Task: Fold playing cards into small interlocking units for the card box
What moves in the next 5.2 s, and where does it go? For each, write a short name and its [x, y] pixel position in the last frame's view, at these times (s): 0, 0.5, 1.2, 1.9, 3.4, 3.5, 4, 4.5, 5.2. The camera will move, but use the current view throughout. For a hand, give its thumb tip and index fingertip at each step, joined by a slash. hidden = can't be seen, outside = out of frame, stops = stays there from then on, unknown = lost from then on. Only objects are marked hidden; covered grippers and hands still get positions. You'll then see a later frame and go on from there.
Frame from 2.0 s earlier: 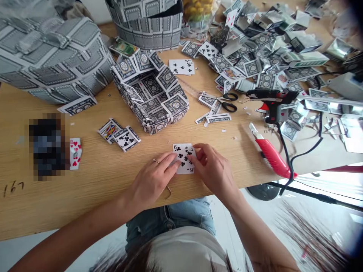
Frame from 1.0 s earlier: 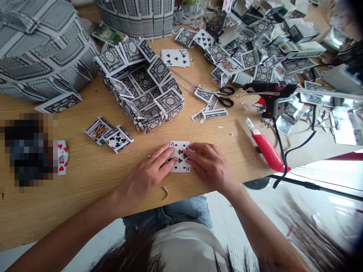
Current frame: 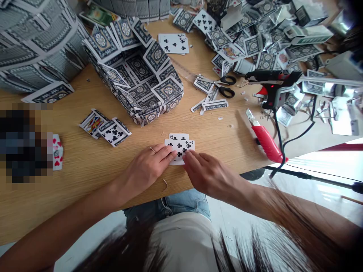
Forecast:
seven of clubs playing card: [179, 150] [179, 151] [180, 151] [181, 148] [180, 148] [179, 148] [179, 148] [180, 146] [172, 147]
left hand: [167, 159]/[177, 153] [167, 161]/[176, 153] [170, 162]/[174, 162] [174, 156]/[170, 158] [171, 157]/[169, 160] [169, 156]/[168, 161] [168, 155]/[165, 148] [169, 155]/[161, 140] [167, 152]/[166, 152]
right hand: [189, 166]/[187, 163] [189, 168]/[184, 161] [191, 168]/[186, 162] [189, 157]/[187, 160] [189, 156]/[190, 158] [188, 155]/[190, 157] [190, 154]/[195, 149] [180, 149]/[188, 138] [172, 152]/[185, 132]

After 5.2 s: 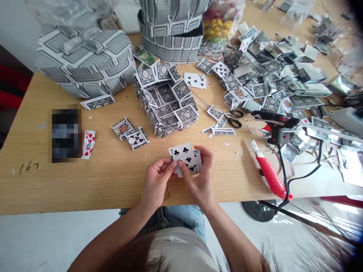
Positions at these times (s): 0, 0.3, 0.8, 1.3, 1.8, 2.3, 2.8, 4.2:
six of clubs playing card: [190, 161] [194, 168] [195, 165] [188, 173] [185, 165] [186, 165] stops
seven of clubs playing card: [183, 159] [186, 167] [185, 166] [176, 174] [179, 164] [184, 161] stops
left hand: [178, 161]/[176, 162] [182, 165]/[182, 163] [185, 164]/[180, 163] [179, 163]/[179, 160] [175, 160]/[179, 154] [180, 171]/[181, 159] [179, 171]/[181, 163] [179, 170]/[184, 158]
right hand: [182, 163]/[196, 149] [192, 154]/[191, 153] [194, 154]/[193, 156] [188, 161]/[186, 159] [188, 156]/[190, 160] [192, 156]/[195, 162] [192, 154]/[195, 153] [194, 160]/[186, 155]

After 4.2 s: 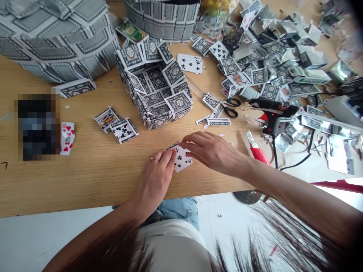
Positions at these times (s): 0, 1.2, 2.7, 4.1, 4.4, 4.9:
left hand: [172, 163]/[177, 151] [169, 166]/[178, 158] [174, 145]/[175, 147] [172, 164]/[178, 158] [171, 164]/[179, 159] [171, 163]/[176, 160]
right hand: [187, 153]/[180, 148] [189, 166]/[188, 174] [188, 150]/[179, 147] [196, 171]/[183, 166] [190, 159]/[183, 151] [182, 140]/[180, 142]

